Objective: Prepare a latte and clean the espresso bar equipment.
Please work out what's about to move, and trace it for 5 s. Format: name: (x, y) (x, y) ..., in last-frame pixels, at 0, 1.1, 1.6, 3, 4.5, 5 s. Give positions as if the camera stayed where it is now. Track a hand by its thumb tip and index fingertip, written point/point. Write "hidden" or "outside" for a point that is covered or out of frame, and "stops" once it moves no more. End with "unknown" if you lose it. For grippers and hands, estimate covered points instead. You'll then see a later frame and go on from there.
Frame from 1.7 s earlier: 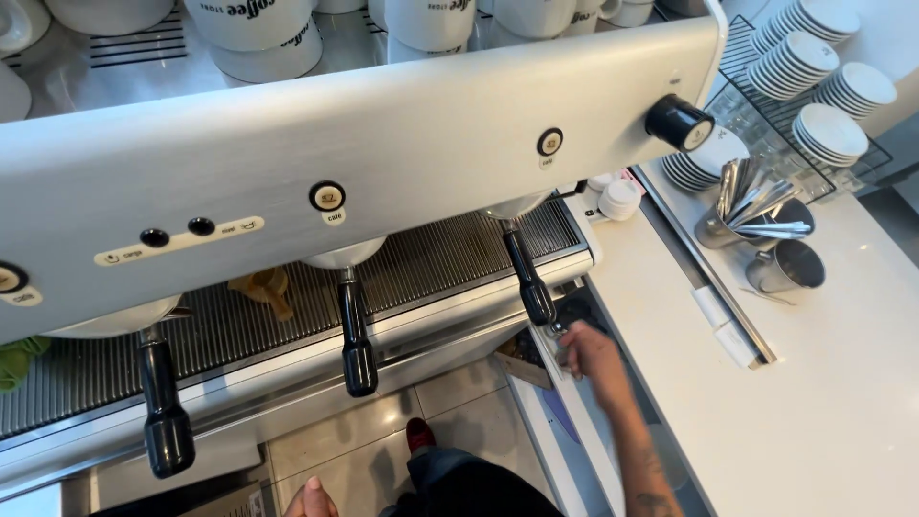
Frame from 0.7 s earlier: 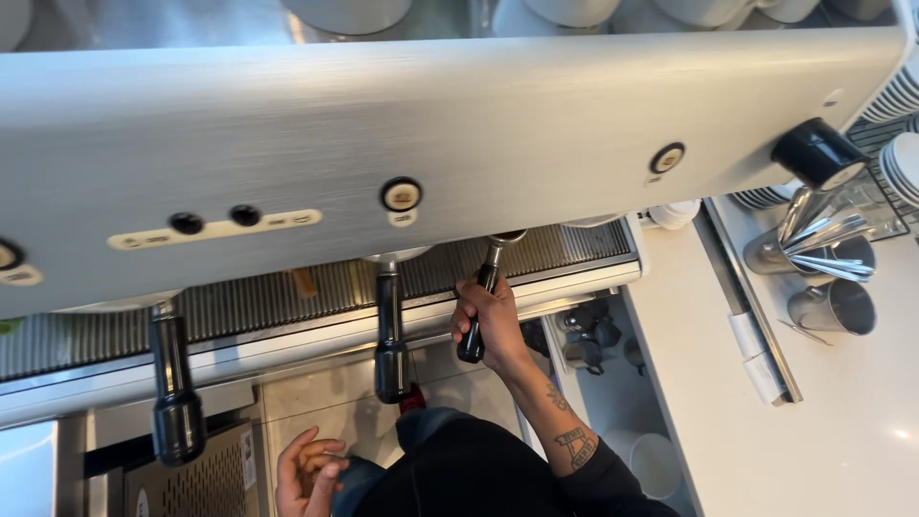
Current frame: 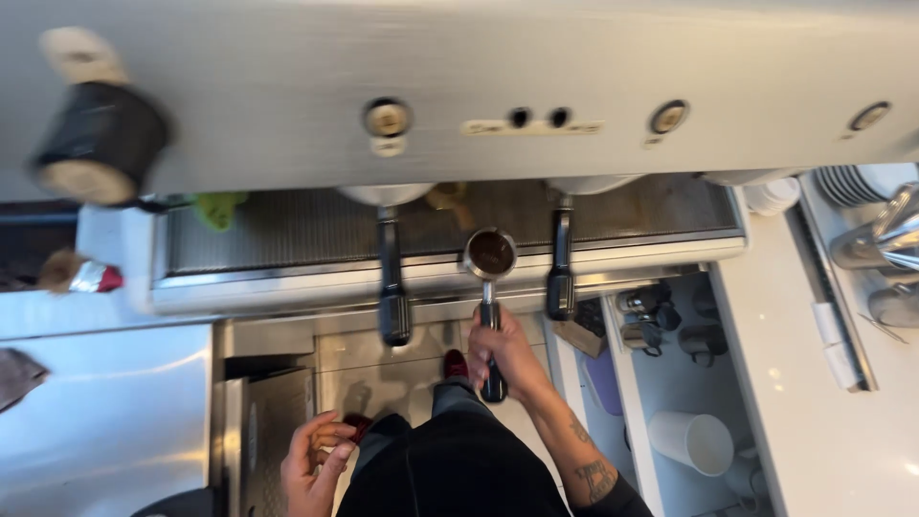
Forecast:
black-handled portafilter: (490, 307) (88, 234) (80, 214) outside outside (0, 316)
red-handled brush: (98, 277) (98, 277) (98, 277) (64, 289) (31, 253) outside
left hand: (346, 441)/(331, 413) (39, 401)/(0, 400) outside outside outside outside
right hand: (471, 334)/(478, 323) (21, 229)/(26, 197) (22, 224)/(42, 206) (96, 299)/(86, 279) (61, 259)/(75, 262) outside

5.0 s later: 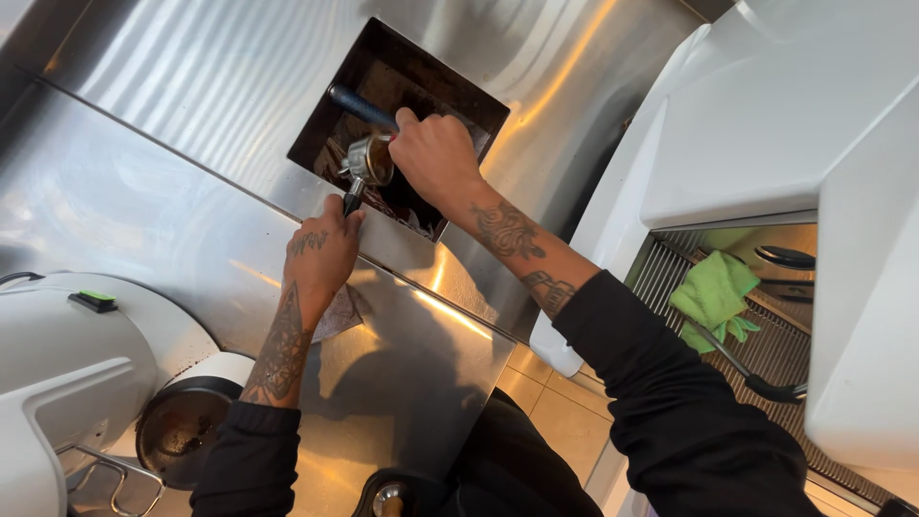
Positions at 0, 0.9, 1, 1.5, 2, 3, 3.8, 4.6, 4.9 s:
black-handled portafilter: (352, 201) (338, 211) (331, 211) (337, 198) (340, 206) (280, 185) (189, 241) (278, 243) (316, 239)
red-handled brush: (414, 155) (397, 179) (399, 181) (403, 164) (418, 141) (419, 264) (392, 393) stops
grey-brown cloth: (333, 310) (333, 310) (333, 310) (333, 310) (333, 310) (333, 310) (312, 188) (250, 205) (316, 200)
left hand: (360, 213)/(338, 219) (346, 226)/(321, 227) (338, 224)/(313, 227) (346, 212)/(321, 214) (350, 216)/(325, 222) (294, 193)/(285, 202) (199, 255)/(207, 253) (292, 255)/(286, 259) (332, 254)/(304, 246)
right hand: (414, 150)/(422, 153) (397, 184)/(406, 187) (405, 200)/(417, 202) (407, 176)/(409, 173) (414, 141)/(419, 142) (421, 272)/(436, 232) (260, 325)/(251, 293) (336, 176)/(325, 162) (360, 189)/(349, 177)

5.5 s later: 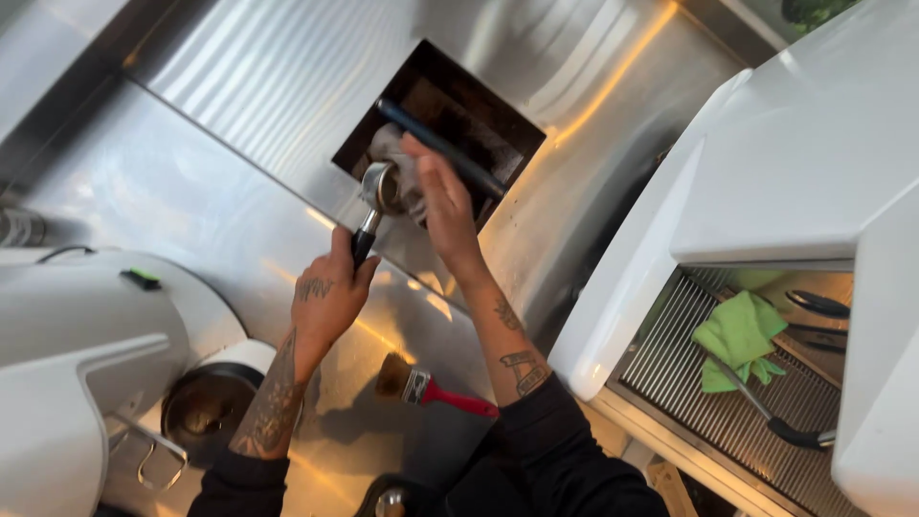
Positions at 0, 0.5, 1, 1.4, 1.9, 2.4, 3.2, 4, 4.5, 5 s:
black-handled portafilter: (363, 240) (368, 239) (360, 214) (368, 246) (413, 295) (393, 287) (340, 245) (404, 395) (562, 504) outside
grey-brown cloth: (401, 168) (414, 189) (412, 201) (448, 179) (422, 195) (430, 227) (439, 271) (373, 217) (335, 186) (335, 186)
left hand: (375, 259)/(347, 248) (375, 261)/(362, 239) (348, 231)/(342, 227) (386, 268)/(374, 261) (422, 329)/(423, 313) (400, 312)/(385, 306) (353, 261)/(339, 252) (436, 421)/(422, 401) outside/(556, 503) outside
right hand: (426, 164)/(408, 146) (406, 184)/(417, 165) (422, 182)/(412, 222) (471, 169)/(455, 170) (442, 182)/(399, 217) (421, 221)/(420, 205) (433, 287)/(425, 280) (435, 379)/(428, 332) outside outside

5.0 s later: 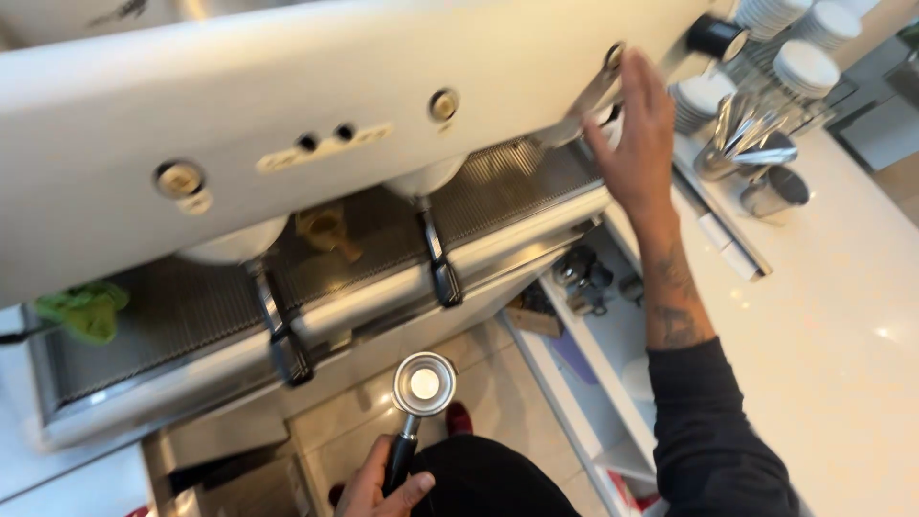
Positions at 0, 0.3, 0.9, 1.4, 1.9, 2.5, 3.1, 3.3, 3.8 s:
black-handled portafilter: (405, 442) (465, 395) (487, 359) (493, 355) (499, 354) (501, 323) (528, 316) (535, 295) (515, 277)
left hand: (426, 470)/(413, 441) (487, 420)/(474, 407) (514, 377)/(486, 367) (521, 373)/(497, 369) (528, 370)/(506, 370) (521, 335)/(498, 344) (553, 400)/(505, 334) (430, 423)/(435, 449) (337, 467)/(361, 497)
right hand: (588, 116)/(636, 47) (616, 126)/(615, 63) (634, 110)/(622, 72) (628, 104)/(629, 87) (623, 93)/(630, 82) (620, 187)/(630, 171) (523, 333)/(513, 336) (528, 305)/(535, 318) (503, 287)/(509, 296)

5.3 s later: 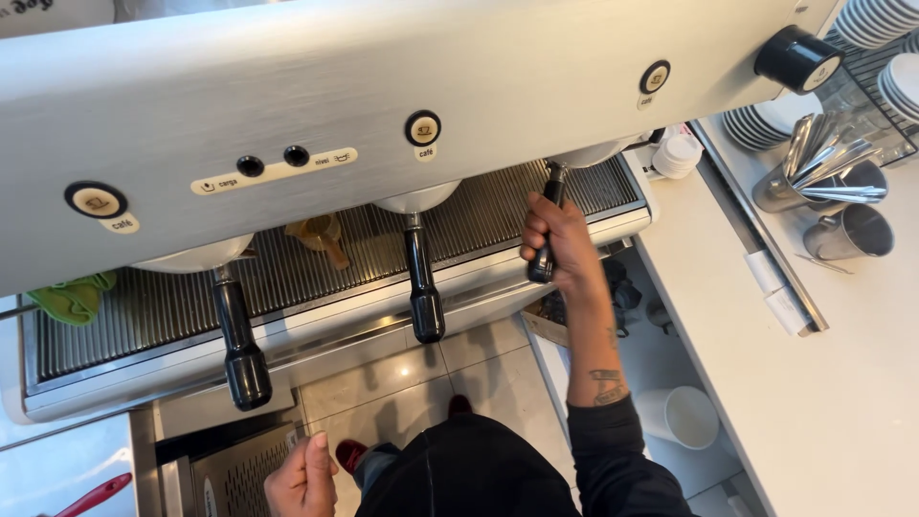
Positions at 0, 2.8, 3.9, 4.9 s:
black-handled portafilter: (553, 194) hidden (556, 168) (556, 168)
black-handled portafilter: (418, 251) hidden (355, 225) (339, 207)
left hand: (319, 436)/(331, 468) (451, 346)/(440, 352) (254, 394)/(255, 408) (285, 385)/(295, 406)
right hand: (542, 191)/(546, 203) outside (395, 218)/(379, 236) (335, 229)/(348, 243)

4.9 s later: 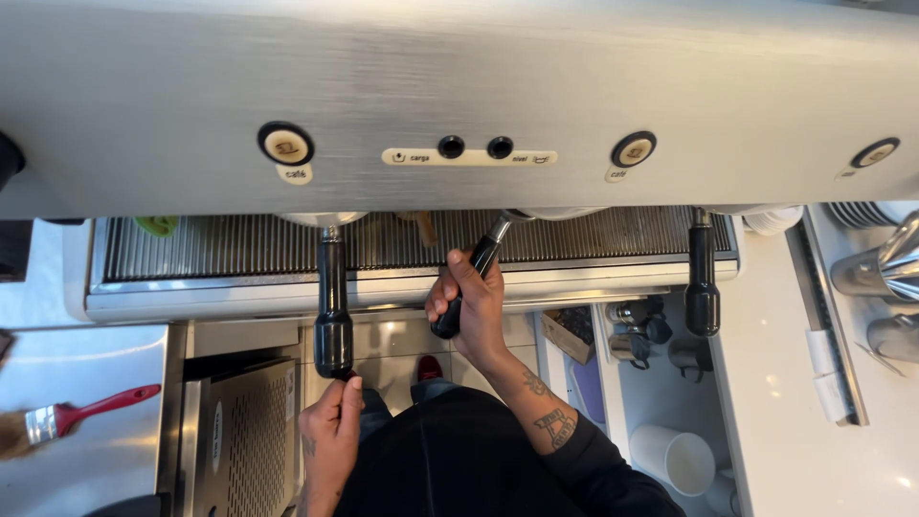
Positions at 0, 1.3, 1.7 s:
black-handled portafilter: (485, 253) (528, 264) (520, 260)
left hand: (355, 380)/(356, 401) (394, 383)/(392, 407) (387, 398)/(386, 419)
right hand: (455, 255)/(461, 271) (549, 248)/(520, 300) (526, 266)/(489, 308)

